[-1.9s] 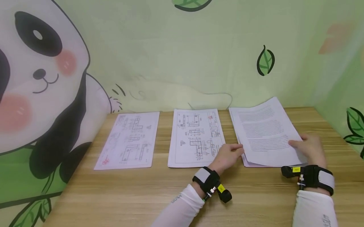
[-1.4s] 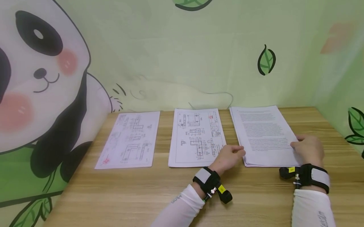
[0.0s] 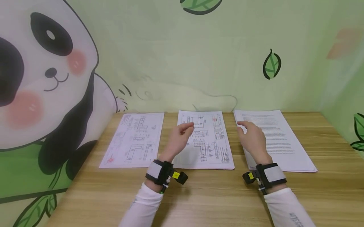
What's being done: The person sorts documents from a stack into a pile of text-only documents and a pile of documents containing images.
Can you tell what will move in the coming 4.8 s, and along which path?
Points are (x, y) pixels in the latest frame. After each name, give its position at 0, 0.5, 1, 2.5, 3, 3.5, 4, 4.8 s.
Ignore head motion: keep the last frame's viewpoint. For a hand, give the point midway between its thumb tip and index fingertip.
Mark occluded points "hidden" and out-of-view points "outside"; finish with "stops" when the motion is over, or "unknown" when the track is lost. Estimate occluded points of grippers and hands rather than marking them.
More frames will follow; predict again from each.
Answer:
technical drawing sheet with red stamp: (136, 139) (136, 139) (136, 139) (142, 140) (146, 139) (149, 135) (161, 122) (195, 122)
left hand: (191, 124) (152, 124) (130, 132) (123, 137) (128, 137) (131, 136) (140, 134) (174, 128)
right hand: (231, 124) (213, 128) (188, 134) (161, 138) (160, 138) (165, 136) (179, 126) (210, 126)

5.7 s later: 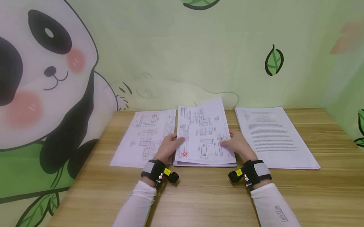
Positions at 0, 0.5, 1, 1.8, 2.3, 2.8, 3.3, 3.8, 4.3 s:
technical drawing sheets: (146, 138) (146, 138) (146, 138) (146, 138) (146, 138) (145, 139) (144, 138) (149, 117) (182, 116)
left hand: (182, 134) (179, 136) (172, 131) (130, 132) (125, 137) (121, 137) (127, 140) (129, 127) (161, 127)
right hand: (217, 136) (218, 140) (210, 130) (167, 137) (158, 138) (164, 135) (166, 134) (173, 125) (200, 118)

